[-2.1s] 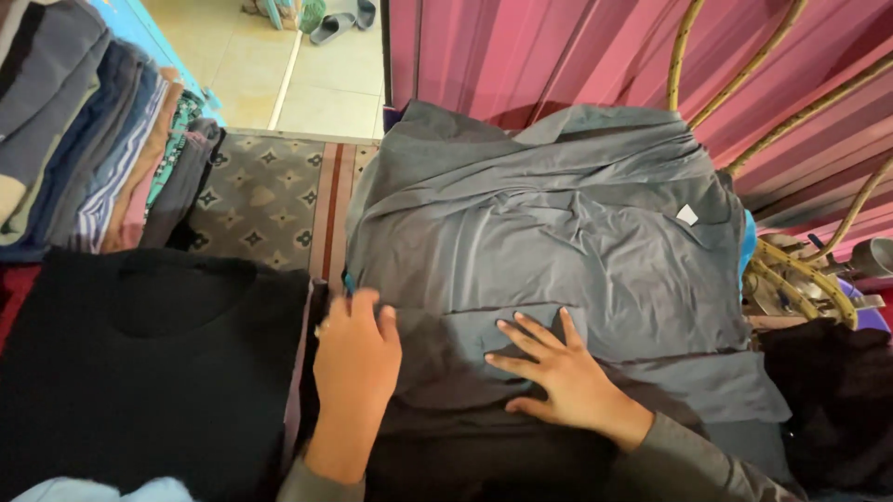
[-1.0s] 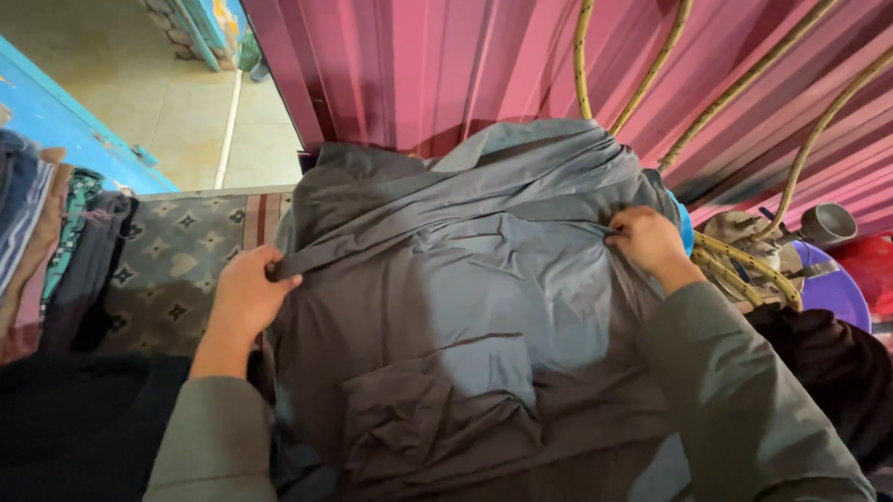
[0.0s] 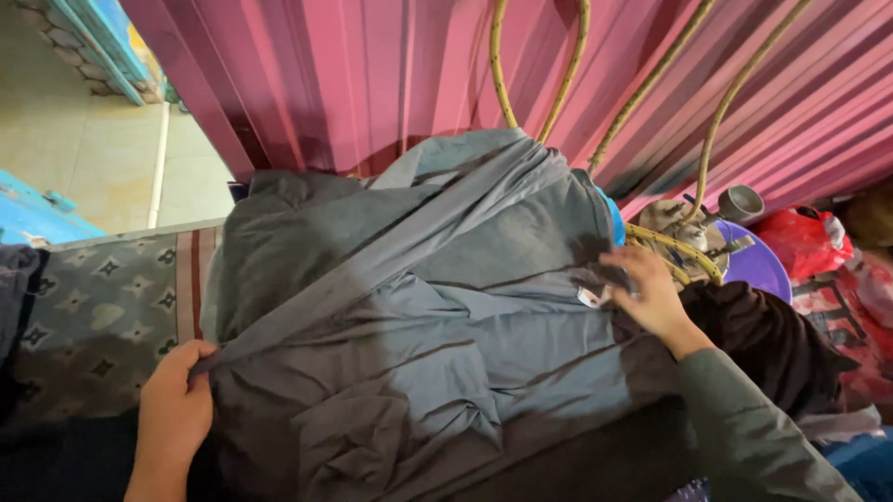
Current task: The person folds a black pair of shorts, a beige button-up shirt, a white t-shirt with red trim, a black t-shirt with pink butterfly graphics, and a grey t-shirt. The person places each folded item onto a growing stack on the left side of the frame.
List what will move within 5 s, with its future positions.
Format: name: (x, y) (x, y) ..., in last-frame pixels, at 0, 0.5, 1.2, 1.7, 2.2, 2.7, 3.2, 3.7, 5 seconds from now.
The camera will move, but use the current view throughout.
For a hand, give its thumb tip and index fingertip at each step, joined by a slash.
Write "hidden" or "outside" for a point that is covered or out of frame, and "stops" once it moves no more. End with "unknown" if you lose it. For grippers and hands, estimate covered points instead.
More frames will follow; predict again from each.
grey long-sleeve shirt: (426, 349) (415, 335) (445, 385) (433, 411) (420, 394) (414, 384) (419, 396) (433, 371) (422, 383)
left hand: (197, 366)/(207, 350) (199, 364)/(204, 345) (185, 357)/(202, 345) (176, 371)/(195, 362) (188, 361)/(198, 374) (196, 372)/(169, 368) (178, 373)/(163, 368) (468, 391)/(474, 334) (476, 399)/(481, 362)
right hand: (605, 290)/(600, 262) (503, 176)/(496, 173) outside/(586, 446) (701, 357)/(665, 329) (469, 389)/(486, 328) (588, 271)/(587, 253) (603, 296)/(611, 278) (604, 305)/(612, 309) (565, 330)/(565, 311)

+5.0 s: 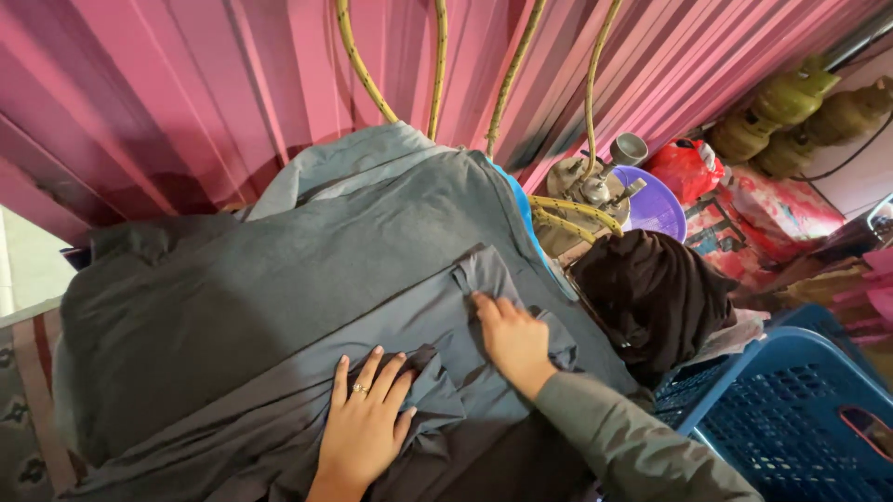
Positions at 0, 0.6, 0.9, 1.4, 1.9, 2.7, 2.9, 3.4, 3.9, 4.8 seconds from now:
grey long-sleeve shirt: (356, 411) (345, 420) (342, 413) (368, 398) (275, 442) (288, 453) (277, 465) (196, 433) (308, 407) (342, 432)
left hand: (413, 410)/(409, 371) (456, 383)/(460, 358) (486, 390)/(485, 374) (573, 382)/(571, 375) (352, 476)/(328, 469) outside outside outside outside (211, 494)/outside
right hand: (485, 314)/(481, 296) (562, 349)/(558, 315) (548, 402)/(540, 379) (527, 279)/(500, 272) (272, 327)/(258, 313) (117, 461)/(108, 426) (122, 463)/(114, 434) (259, 257)/(191, 203) (470, 406)/(445, 424) (433, 332)/(428, 321)

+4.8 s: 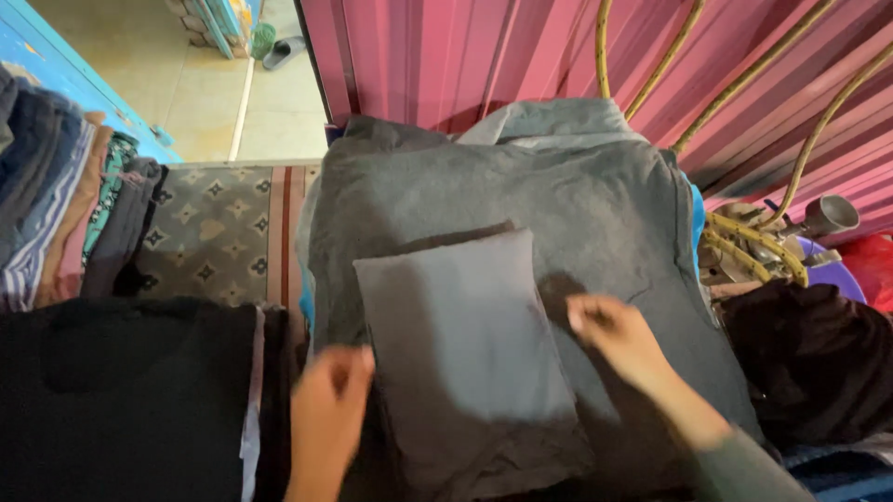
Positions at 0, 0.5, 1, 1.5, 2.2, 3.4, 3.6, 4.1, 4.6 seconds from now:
grey long-sleeve shirt: (472, 363) (469, 360) (459, 359) (465, 345) (3, 428) (98, 474) (97, 466) (128, 439) (128, 439)
left hand: (368, 354)/(359, 367) (367, 268)/(366, 275) (363, 329)/(307, 299) (395, 406)/(387, 387) outside outside (103, 501)/outside (182, 474)/(113, 447) outside/(97, 475)
right hand: (575, 322)/(571, 311) (532, 247)/(531, 241) (543, 290)/(546, 270) (540, 346)/(530, 334) (174, 402)/(172, 369) (243, 298)/(259, 283) (216, 319)/(235, 322) (44, 419)/(14, 346) (135, 349)/(129, 285)

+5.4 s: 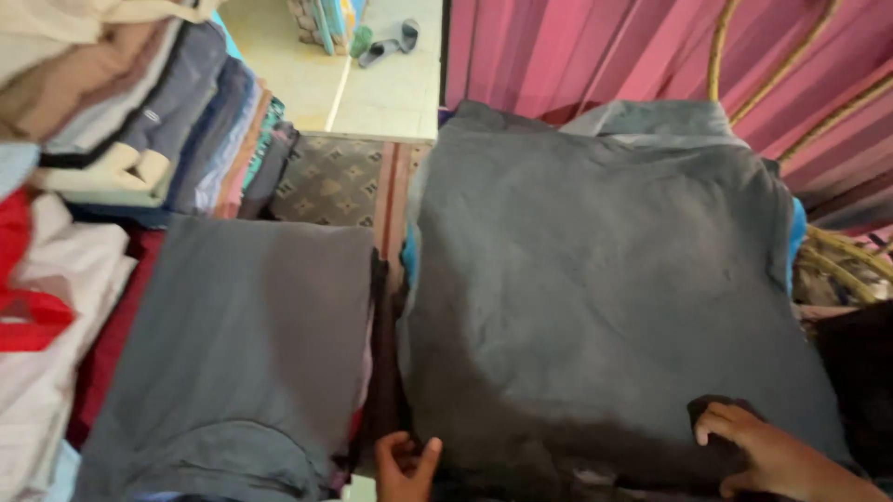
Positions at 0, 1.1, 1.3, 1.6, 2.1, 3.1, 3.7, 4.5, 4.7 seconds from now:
dark grey short-sleeve t-shirt: (607, 300) (610, 288) (596, 259) (589, 238) (596, 249) (591, 230) (595, 227) (571, 255) (554, 255)
left hand: (438, 437)/(415, 426) (448, 420)/(485, 413) (434, 350)/(457, 346) (425, 331)/(417, 314) (392, 343)/(391, 337) (423, 363)/(419, 356) (411, 346)/(398, 339) (432, 179)/(411, 165) (427, 184)/(424, 160)
right hand: (712, 465)/(703, 436) (838, 439)/(803, 392) (839, 354)/(815, 334) (781, 294)/(791, 286) (817, 310)/(814, 309) (519, 253)/(523, 200) (607, 274)/(601, 272) (675, 158)/(666, 136) (665, 172)/(663, 153)

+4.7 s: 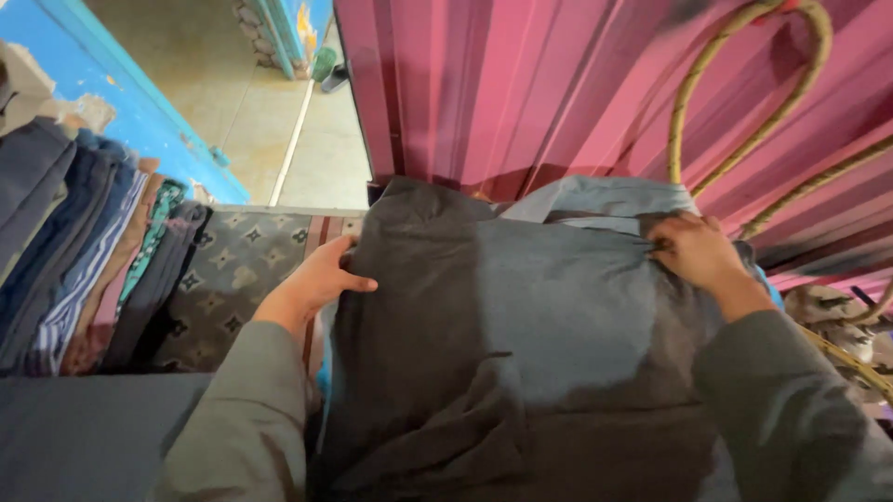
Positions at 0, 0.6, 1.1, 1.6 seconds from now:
dark grey short-sleeve t-shirt: (530, 342) (557, 373) (560, 409) (542, 405)
left hand: (373, 282)/(373, 248) (339, 312)/(349, 317) (325, 331)/(355, 317) (330, 330)/(345, 337)
right hand: (656, 259)/(653, 236) (784, 375)/(783, 358) (802, 370)/(801, 349) (492, 271)/(506, 264)

